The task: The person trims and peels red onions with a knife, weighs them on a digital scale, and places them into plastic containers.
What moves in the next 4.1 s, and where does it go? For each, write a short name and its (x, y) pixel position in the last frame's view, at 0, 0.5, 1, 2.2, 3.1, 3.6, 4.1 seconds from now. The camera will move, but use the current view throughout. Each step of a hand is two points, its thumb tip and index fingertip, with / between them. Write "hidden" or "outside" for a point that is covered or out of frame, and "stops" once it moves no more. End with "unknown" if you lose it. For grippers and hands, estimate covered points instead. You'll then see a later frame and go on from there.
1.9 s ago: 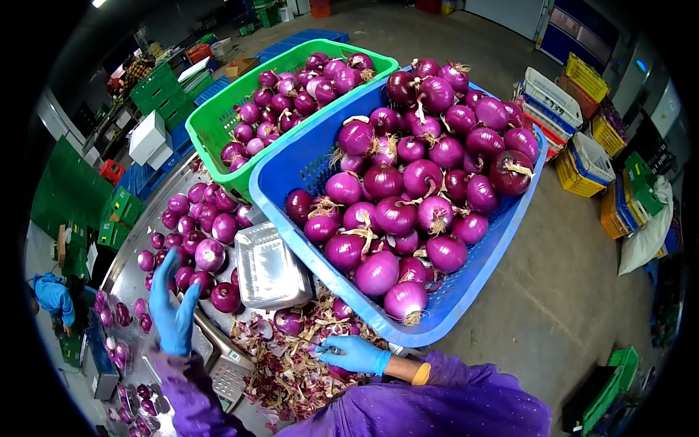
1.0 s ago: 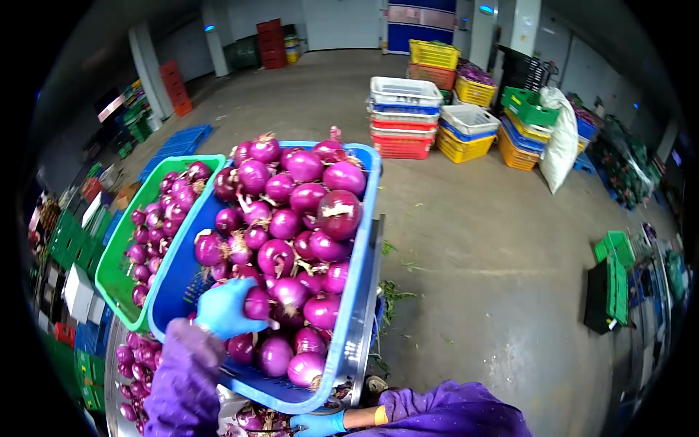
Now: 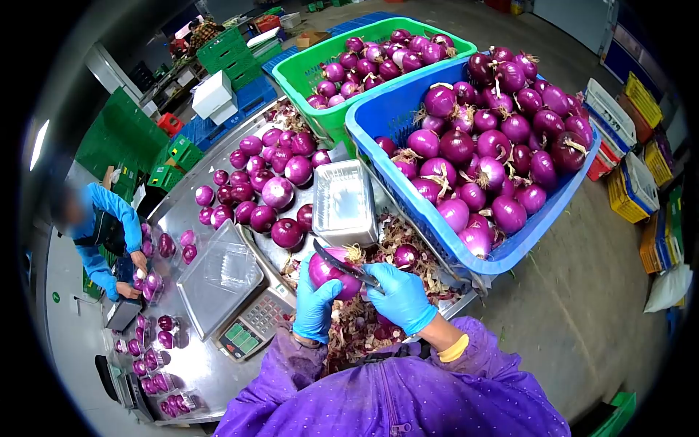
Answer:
curved knife: (347, 267) (404, 292) (372, 274) (353, 284) (367, 291) (339, 302) (349, 285)
light purple onion: (335, 273) (321, 288) (324, 298) (299, 302) (305, 319) stops
left hand: (340, 282)/(325, 249) (324, 300)/(315, 264) (340, 314)/(312, 271) (325, 319)/(290, 283) (283, 317)/(314, 298) (315, 320)/(316, 298) (327, 331)/(306, 302)
right hand: (365, 289)/(366, 268) (404, 303)/(406, 299) (372, 278)/(373, 269) (367, 295)/(366, 287) (361, 297)/(357, 292) (330, 309)/(334, 306) (347, 321)/(350, 325)

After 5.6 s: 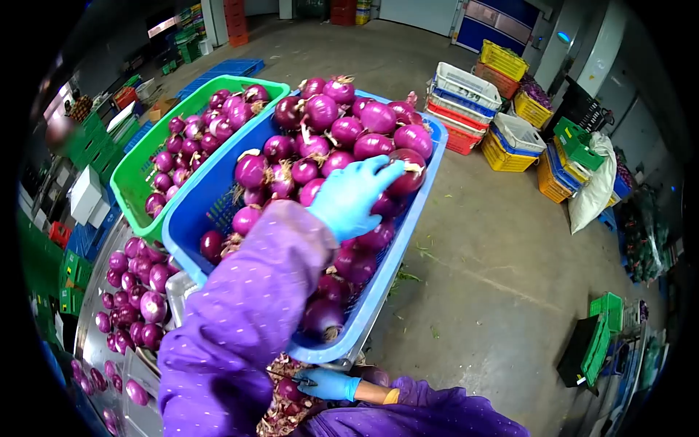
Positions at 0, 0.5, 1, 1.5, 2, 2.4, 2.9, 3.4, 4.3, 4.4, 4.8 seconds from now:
curved knife: (293, 378) (316, 368) (263, 360) (236, 388) (230, 395) (220, 403) (270, 390) (235, 420) (226, 413) (222, 416) (245, 396)
large dark red onion: (404, 172) (388, 170) (218, 376) (238, 404) (210, 421) (209, 424) (200, 426) (204, 432) (213, 433) (212, 433) outside
left hand: (377, 216)/(400, 165) (390, 201)/(391, 140) (221, 366)/(220, 324) (217, 396)/(239, 371) (219, 433)/(198, 396) (219, 434)/(196, 399) (213, 436)/(183, 405) outside/(183, 414) outside/(191, 418) outside/(195, 414) outside/(233, 418)
right hand: (299, 389)/(291, 376) (312, 377)/(316, 377) (268, 388)/(262, 358) (232, 399)/(223, 381) (234, 402)/(225, 380) (252, 410)/(236, 398) (263, 397)/(259, 388) (223, 407)/(217, 416) (247, 418)/(235, 411) (246, 419)/(234, 412) (264, 400)/(253, 393)

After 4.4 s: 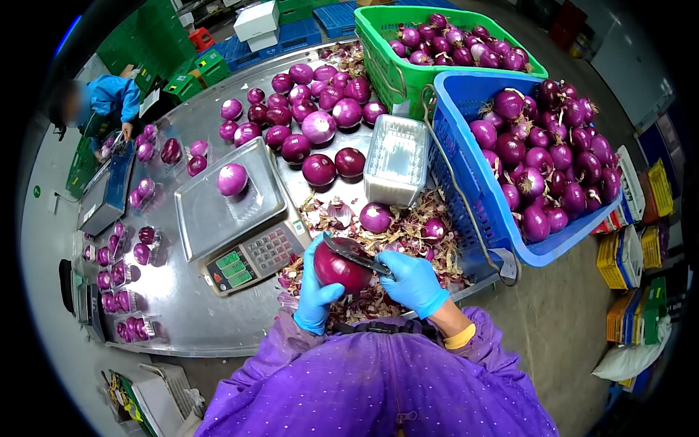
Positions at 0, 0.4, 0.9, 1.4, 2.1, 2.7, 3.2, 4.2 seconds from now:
curved knife: (356, 257) (379, 256) (367, 260) (367, 285) (408, 263) (403, 278) (401, 250) (310, 240)
large dark red onion: (343, 265) (352, 292) (353, 289) (347, 318) (340, 319) (233, 195) (229, 201) (229, 201)
left hand: (344, 288)/(328, 236) (318, 272)/(359, 266) (335, 282)/(353, 267) (355, 340)/(343, 294) (342, 327)/(352, 304) (243, 190)/(212, 179) (156, 229)/(156, 221) (230, 180)/(213, 168)
right hand: (382, 275)/(378, 261) (397, 271)/(390, 258) (379, 282)/(374, 270) (376, 319)/(377, 320) (401, 271)/(400, 260) (395, 283)/(393, 274) (388, 254)/(396, 256) (298, 245)/(298, 237)

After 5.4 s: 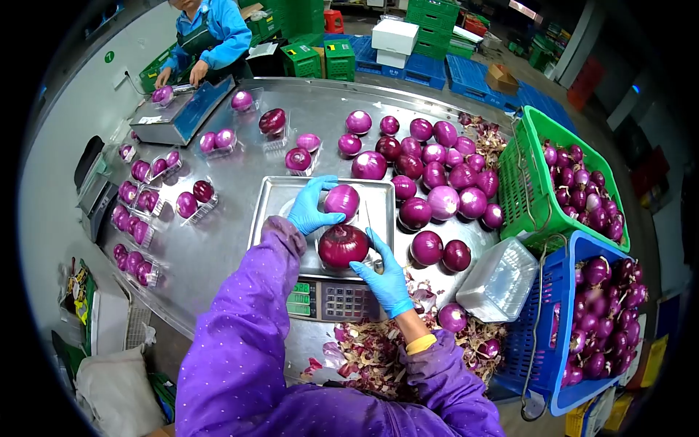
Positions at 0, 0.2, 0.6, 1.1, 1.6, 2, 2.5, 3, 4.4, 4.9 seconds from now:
curved knife: (371, 240) (371, 243) (370, 241) (367, 234) (414, 234) (436, 268) (444, 286) (379, 261) (336, 313) (408, 322)
light purple onion: (341, 203) (343, 204) (344, 202) (313, 179) (201, 238) (206, 218) (351, 208) (342, 210) (183, 199) (188, 198)
large dark red onion: (343, 247) (344, 247) (342, 246) (343, 246) (347, 245) (347, 245) (347, 245) (344, 244) (201, 199) (203, 193)
clear plastic container: (343, 233) (343, 233) (343, 233) (343, 233) (343, 233) (343, 233) (343, 233) (345, 234) (193, 203) (196, 198)
left hand: (343, 220)/(337, 187) (344, 222)/(339, 186) (352, 220)/(339, 189) (293, 174)/(306, 166) (176, 239)/(191, 224) (189, 213)/(192, 197) (358, 222)/(364, 192) (327, 219)/(328, 204) (205, 197)/(180, 191) (323, 178)/(326, 154)
right hand: (350, 265)/(370, 231) (349, 262)/(369, 231) (349, 259)/(368, 232) (349, 263)/(370, 233) (387, 254)/(389, 238) (411, 285)/(408, 276) (421, 303)/(418, 296) (372, 243)/(371, 236) (329, 336)/(324, 333) (383, 341)/(385, 325)

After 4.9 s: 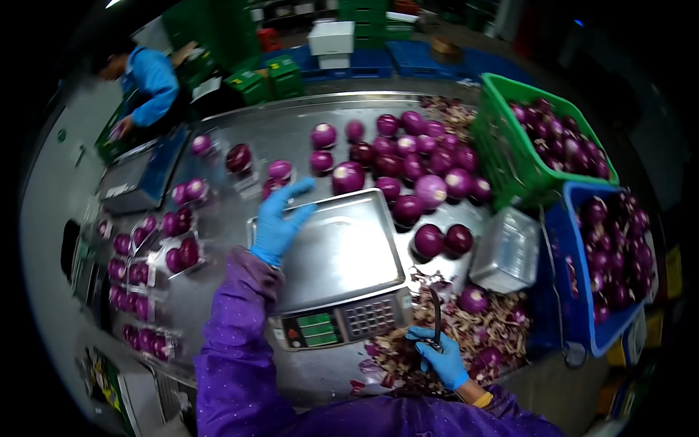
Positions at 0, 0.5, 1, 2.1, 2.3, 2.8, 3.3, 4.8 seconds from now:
curved knife: (436, 320) (517, 337) (535, 314) (522, 320) (524, 316) (518, 312) (508, 323) (487, 336)
dark red onion: (407, 210) (407, 210) (407, 210) (407, 210) (413, 207) (430, 198) (347, 239) (355, 256)
clear plastic container: hidden (509, 245) (509, 241) (350, 257) stops
left hand: (312, 208)/(308, 183) (500, 282)/(501, 271) (512, 282)/(514, 273) (469, 235)/(460, 201) (433, 219)/(411, 193) (445, 212)/(431, 179) (371, 248)/(340, 218) (420, 237)/(409, 200)
right hand: (419, 345)/(415, 330) (499, 349)/(493, 342) (521, 333)/(513, 327) (506, 337)/(499, 331) (510, 331)/(503, 325) (505, 331)/(498, 324) (494, 345)/(485, 339) (468, 357)/(461, 349)

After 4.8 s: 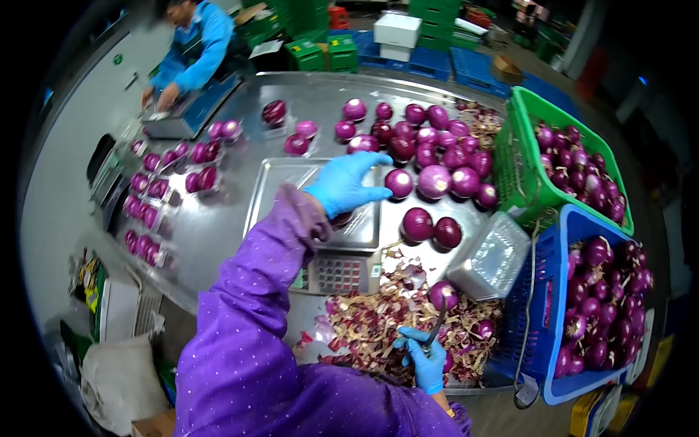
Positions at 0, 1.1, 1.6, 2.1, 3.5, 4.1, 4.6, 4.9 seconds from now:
curved knife: (436, 327) (449, 315) (424, 295) (326, 172) (395, 204) (337, 190) (233, 272) (229, 260)
dark red onion: (340, 216) (340, 216) (340, 216) (332, 207) (340, 209) (305, 212) (230, 286) (220, 282)
purple onion: (399, 184) (404, 137) (293, 177) (285, 182) (310, 188) (268, 207) (205, 287) (196, 282)
clear plastic container: (341, 226) (341, 226) (341, 226) (341, 226) (335, 212) (297, 223) (225, 294) (220, 291)
left hand: (387, 195)/(388, 161) (411, 159)/(411, 120) (300, 192)/(297, 153) (290, 194)/(287, 157) (319, 189)/(313, 165) (275, 203)/(264, 181) (206, 280)/(199, 272) (230, 299)/(200, 278)
right hand: (409, 340)/(406, 330) (432, 319)/(429, 312) (400, 313)/(396, 301) (321, 192)/(325, 176) (381, 217)/(393, 199) (314, 215)/(343, 192) (230, 292)/(248, 268) (226, 281)/(238, 263)

